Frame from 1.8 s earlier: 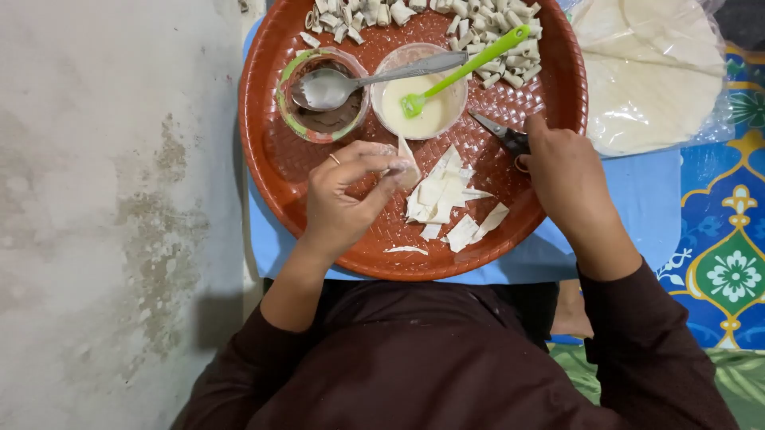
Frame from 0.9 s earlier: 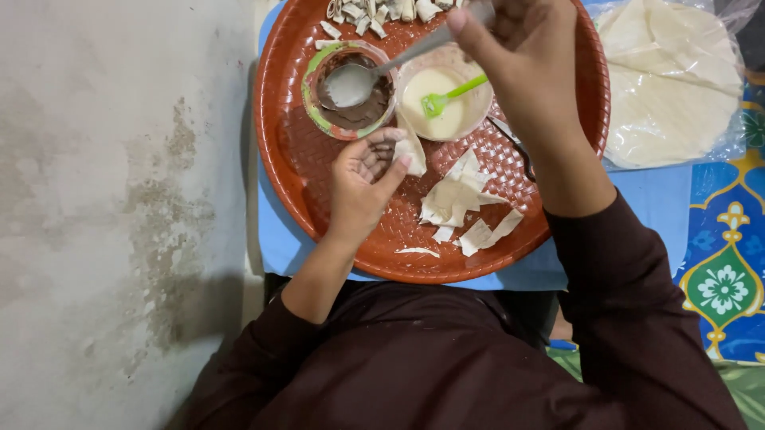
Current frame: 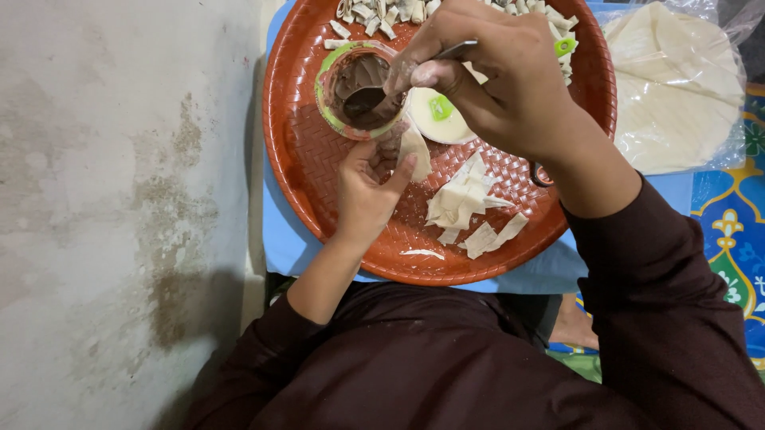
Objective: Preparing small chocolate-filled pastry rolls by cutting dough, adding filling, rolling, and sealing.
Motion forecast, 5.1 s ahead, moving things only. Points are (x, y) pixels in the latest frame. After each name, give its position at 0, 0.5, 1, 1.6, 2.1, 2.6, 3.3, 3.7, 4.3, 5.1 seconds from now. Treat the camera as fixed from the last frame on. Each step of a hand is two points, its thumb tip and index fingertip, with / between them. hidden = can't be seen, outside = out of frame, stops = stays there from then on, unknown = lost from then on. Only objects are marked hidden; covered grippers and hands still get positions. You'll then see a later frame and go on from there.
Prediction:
metal spoon: (409, 79) (414, 69) (417, 61) (405, 60) (405, 60) (405, 60) (407, 56) (497, 56) (498, 152) (504, 162)
strip of pastry wrapper: (416, 153) (413, 150) (413, 152) (424, 157) (428, 153) (429, 152) (424, 148) (431, 151) (440, 152) (437, 156)
left hand: (415, 156)/(405, 132) (411, 155)/(404, 135) (415, 157)/(409, 137) (429, 178)/(409, 123) (444, 189)/(423, 133) (435, 184)/(424, 134) (418, 169)/(412, 132) (414, 169)/(414, 127) (421, 177)/(423, 132) (425, 185)/(420, 128)
right hand: (419, 68)/(406, 73) (453, 24)/(423, 56) outside/(439, 16) (491, 35)/outside (550, 169)/(544, 149) (550, 172)/(552, 149) outside/(418, 20) outside/(560, 9) (568, 147)/(550, 151) (562, 158)/(555, 152)

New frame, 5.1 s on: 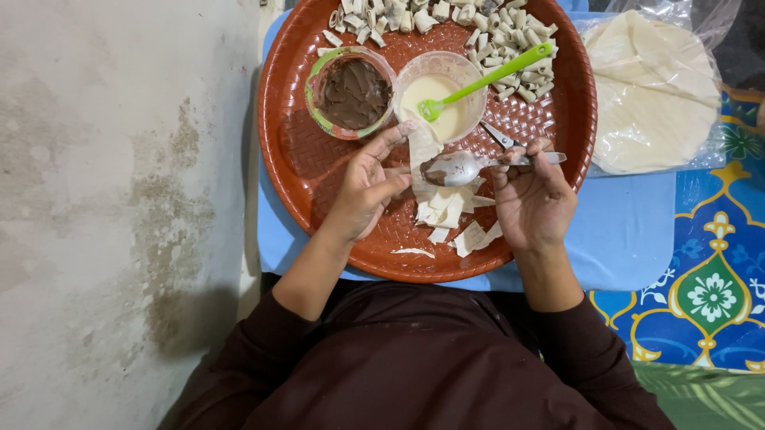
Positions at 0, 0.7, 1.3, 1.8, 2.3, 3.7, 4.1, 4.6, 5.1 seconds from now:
metal spoon: (490, 162) (483, 171) (507, 169) (399, 81) stops
left hand: (412, 182)/(407, 129) (399, 183)/(403, 132) (398, 179)/(399, 125) (404, 175)/(404, 122) (393, 178)/(401, 127) (411, 172)/(408, 131) stops
right hand: (544, 157)/(537, 151) (529, 160)/(525, 152) (557, 153)/(551, 147) (420, 84)/(429, 69) (456, 181)/(432, 189) (426, 181)/(428, 169) (419, 183)/(425, 180) stops

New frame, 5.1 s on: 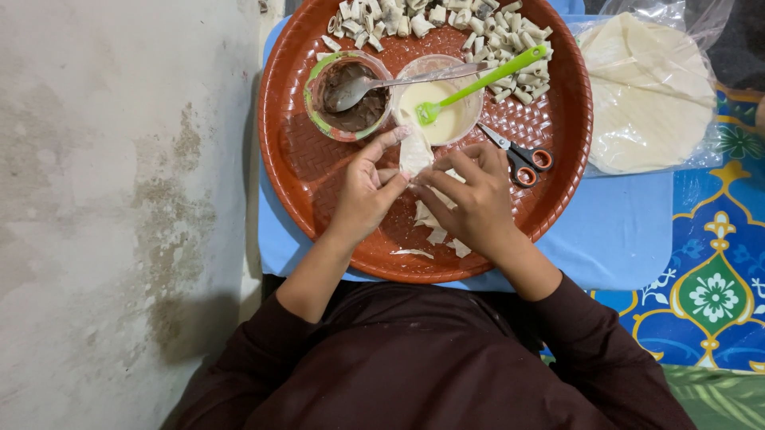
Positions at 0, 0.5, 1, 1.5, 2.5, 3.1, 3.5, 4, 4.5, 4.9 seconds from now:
left hand: (407, 177)/(405, 129) (404, 174)/(407, 132) (398, 172)/(405, 133) (399, 175)/(411, 136) (397, 181)/(410, 139) (402, 175)/(417, 127) (403, 183)/(419, 139) (399, 180)/(406, 133) (426, 164)/(407, 149) (412, 155)/(389, 152)
right hand: (420, 181)/(424, 181) (420, 177)/(422, 179) (417, 177)/(423, 181) (423, 173)/(429, 178) (429, 160)/(433, 171) (427, 161)/(431, 168) (431, 157)/(433, 166) (430, 159)/(431, 167) (449, 152)/(448, 167) (464, 146)/(484, 115)

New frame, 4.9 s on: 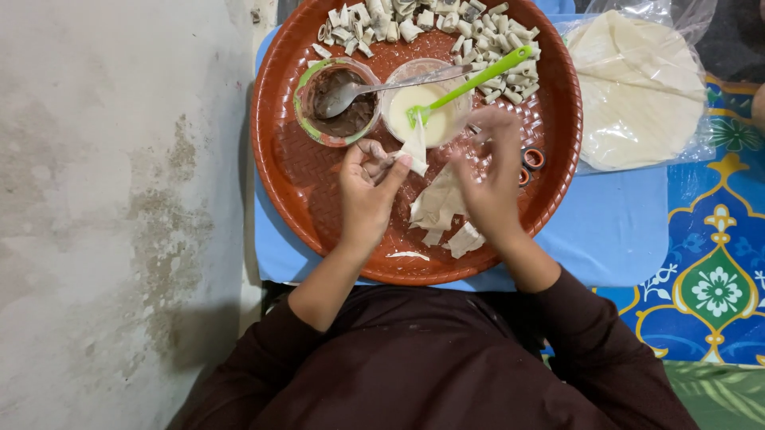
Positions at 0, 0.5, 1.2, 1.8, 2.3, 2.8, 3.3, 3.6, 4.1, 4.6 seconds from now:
strip of pastry wrapper: (414, 154) (414, 154) (403, 174) stops
green silicone brush: (471, 82) (471, 82) (471, 82) (503, 123) (484, 135) (481, 134) (488, 130) (489, 128) (487, 139) (482, 136)
clear plastic cup of white paste: (426, 104) (426, 103) (429, 137) stops
left hand: (402, 158)/(380, 156) (403, 159)/(383, 153) (393, 173)/(368, 156) (395, 175)/(365, 153) (393, 175)/(365, 152) (389, 176)/(360, 149) (389, 176)/(362, 150) (390, 175)/(364, 149) (387, 179)/(358, 148) (392, 174)/(366, 151)
right hand: (452, 148)/(471, 117) (462, 120)/(496, 87) (458, 146)/(486, 109) (525, 115)/(520, 111) (500, 123)/(496, 120) (491, 123)/(488, 121) (505, 120)/(501, 116) (495, 123)/(492, 117) (502, 127)/(502, 125) (494, 125)/(492, 124)

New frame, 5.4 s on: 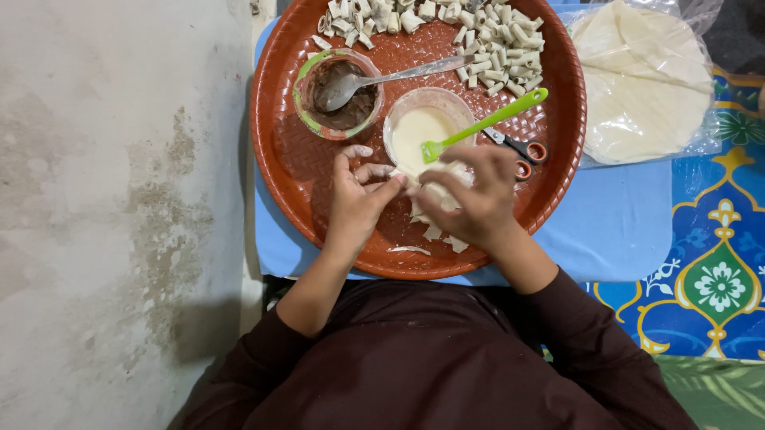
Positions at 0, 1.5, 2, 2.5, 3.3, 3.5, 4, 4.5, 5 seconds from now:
strip of pastry wrapper: (404, 178) (404, 175) (400, 180) (403, 177) (399, 181) (399, 184) (405, 182) (432, 166) (455, 144)
left hand: (398, 177)/(367, 152) (398, 175)/(371, 151) (389, 174)/(372, 153) (396, 177)/(373, 155) (391, 175)/(374, 155) (389, 176)/(373, 156) (394, 175)/(385, 153) (423, 169)/(405, 146) (439, 165)/(425, 157)
right hand: (420, 184)/(427, 181) (414, 176)/(419, 178) (414, 178)/(419, 179) (415, 173)/(419, 176) (415, 178)/(418, 181) (416, 182)/(416, 183) (425, 176)/(422, 179) (444, 168)/(448, 158) (459, 149)/(466, 143)

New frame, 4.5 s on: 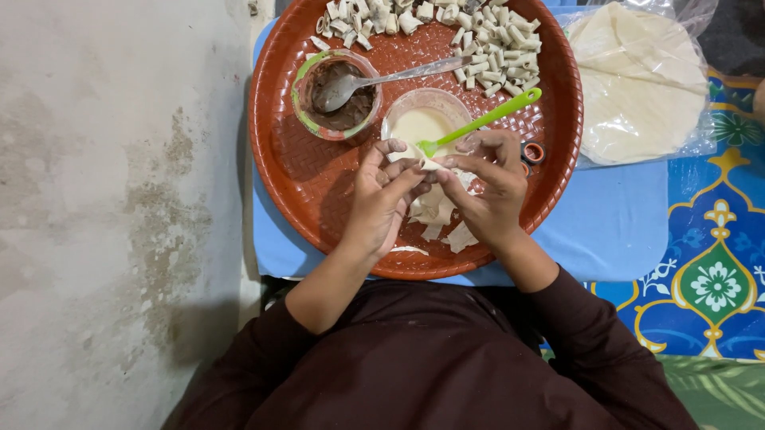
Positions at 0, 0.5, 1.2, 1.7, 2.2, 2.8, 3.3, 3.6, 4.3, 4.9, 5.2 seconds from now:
strip of pastry wrapper: (430, 166) (452, 144) (448, 142) (454, 143) (454, 138) (455, 131) (454, 130) (454, 131) (449, 130) (434, 133) (437, 128)
left hand: (421, 169)/(403, 145) (437, 165)/(423, 157) (451, 157)/(439, 148) (445, 156)/(438, 154) (443, 148)/(435, 158) (440, 128)/(434, 153) (444, 125)/(432, 151) (441, 131)/(430, 148) (451, 147)/(437, 156) (426, 143)/(421, 138) (432, 150)/(428, 131)
right hand: (442, 167)/(445, 157) (457, 149)/(463, 143) (454, 143)/(453, 149) (455, 153)/(454, 152) (458, 149)/(459, 150) (453, 141)/(457, 137) (452, 138)/(461, 135) (452, 134)/(459, 136) (448, 134)/(460, 133) (440, 127)/(460, 120) (440, 123)/(460, 119)

